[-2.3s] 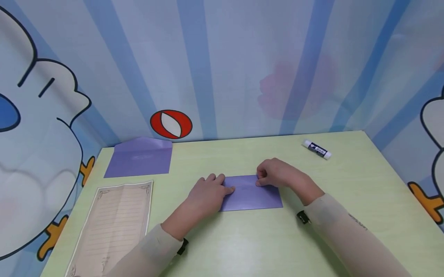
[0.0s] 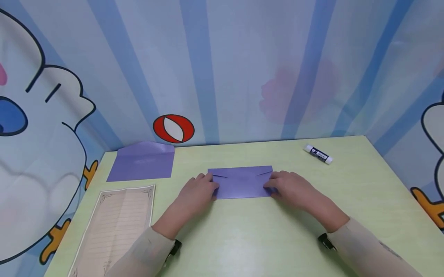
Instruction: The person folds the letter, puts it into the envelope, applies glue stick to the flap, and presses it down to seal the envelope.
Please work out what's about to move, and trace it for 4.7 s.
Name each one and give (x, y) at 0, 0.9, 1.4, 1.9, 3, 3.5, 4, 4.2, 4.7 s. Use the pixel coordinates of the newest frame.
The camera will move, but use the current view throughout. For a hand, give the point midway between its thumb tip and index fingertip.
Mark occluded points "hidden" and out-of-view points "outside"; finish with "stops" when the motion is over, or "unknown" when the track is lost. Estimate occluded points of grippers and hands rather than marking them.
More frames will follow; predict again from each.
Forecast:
purple envelope: (241, 182) (239, 158) stops
beige lined letter paper: (115, 232) (115, 232) (115, 232) (115, 232) (120, 230) (120, 229) (118, 229) (121, 225) (153, 205)
left hand: (216, 189) (215, 165) (215, 163) (194, 166) (121, 204) (118, 205) (113, 200) (111, 189) (142, 169)
right hand: (265, 189) (261, 163) (260, 161) (263, 163) (269, 165) stops

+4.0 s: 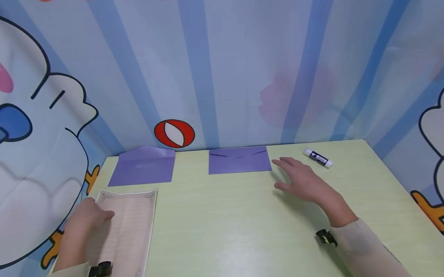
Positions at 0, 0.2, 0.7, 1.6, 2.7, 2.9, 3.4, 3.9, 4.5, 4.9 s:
beige lined letter paper: (119, 233) (122, 229) (154, 209) (230, 184) (239, 170) (238, 169) (236, 168) (236, 167) (234, 175) (238, 183)
left hand: (114, 204) (112, 193) (143, 173) (208, 156) (218, 162) (217, 162) (215, 163) (215, 162) (212, 163) (212, 169)
right hand: (270, 170) (270, 170) (268, 169) (251, 167) (261, 156) (261, 150) (255, 161) (256, 159) stops

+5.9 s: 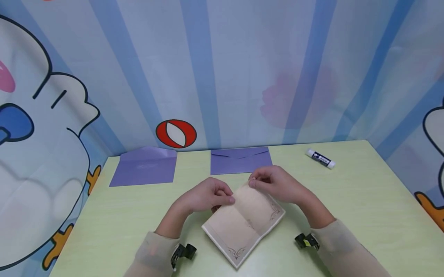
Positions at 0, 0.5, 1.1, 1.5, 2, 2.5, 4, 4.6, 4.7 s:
beige lined letter paper: (244, 222) (238, 196) (238, 174) (241, 174) (241, 182) (238, 181) (251, 191) stops
left hand: (232, 197) (223, 182) (219, 168) (218, 167) (217, 167) (220, 166) (237, 183) stops
right hand: (248, 181) (252, 167) (251, 173) (254, 165) (255, 165) (253, 164) (245, 170) stops

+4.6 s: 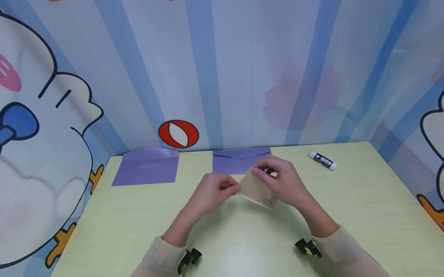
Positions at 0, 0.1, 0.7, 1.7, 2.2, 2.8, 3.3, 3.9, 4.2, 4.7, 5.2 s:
beige lined letter paper: (257, 190) (255, 192) (247, 197) (234, 163) (245, 164) (252, 163) (262, 168) (264, 173) stops
purple envelope: (147, 167) (147, 167) (147, 167) (147, 167) (147, 167) (147, 167) (147, 167) (149, 168) (163, 177) (181, 195) (178, 191)
left hand: (238, 186) (239, 185) (238, 179) (212, 159) (229, 172) (214, 164) (160, 158) (143, 173) (153, 178) (165, 187) (159, 184)
right hand: (251, 169) (248, 171) (241, 178) (260, 158) (250, 164) (258, 160) (268, 161) (270, 165) stops

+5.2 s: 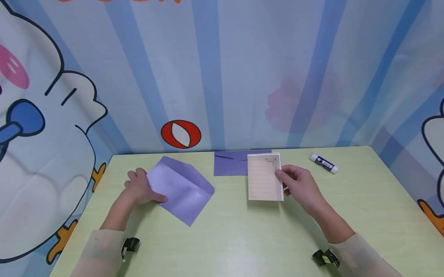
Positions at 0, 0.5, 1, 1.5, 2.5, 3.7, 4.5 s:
beige lined letter paper: (265, 177) (261, 177) (251, 170) (248, 170) (247, 178) hidden hidden
purple envelope: (180, 189) (182, 181) (207, 179) (220, 178) (233, 182) (238, 178) (225, 162)
left hand: (161, 184) (159, 162) (184, 162) (201, 162) (210, 163) (220, 170) (208, 165)
right hand: (271, 169) (268, 171) (260, 168) (257, 167) (247, 172) (246, 171) (261, 160)

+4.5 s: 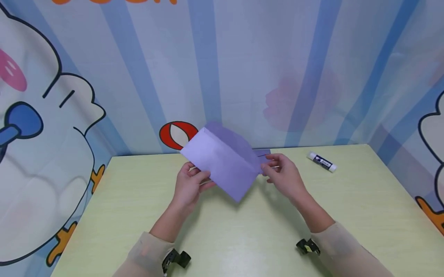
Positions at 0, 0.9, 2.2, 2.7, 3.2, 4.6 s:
purple envelope: (223, 162) (232, 173) (243, 204) stops
left hand: (207, 165) (200, 169) (208, 203) (208, 201) (204, 174) (207, 163)
right hand: (260, 159) (259, 174) (271, 197) (273, 195) (295, 167) (312, 162)

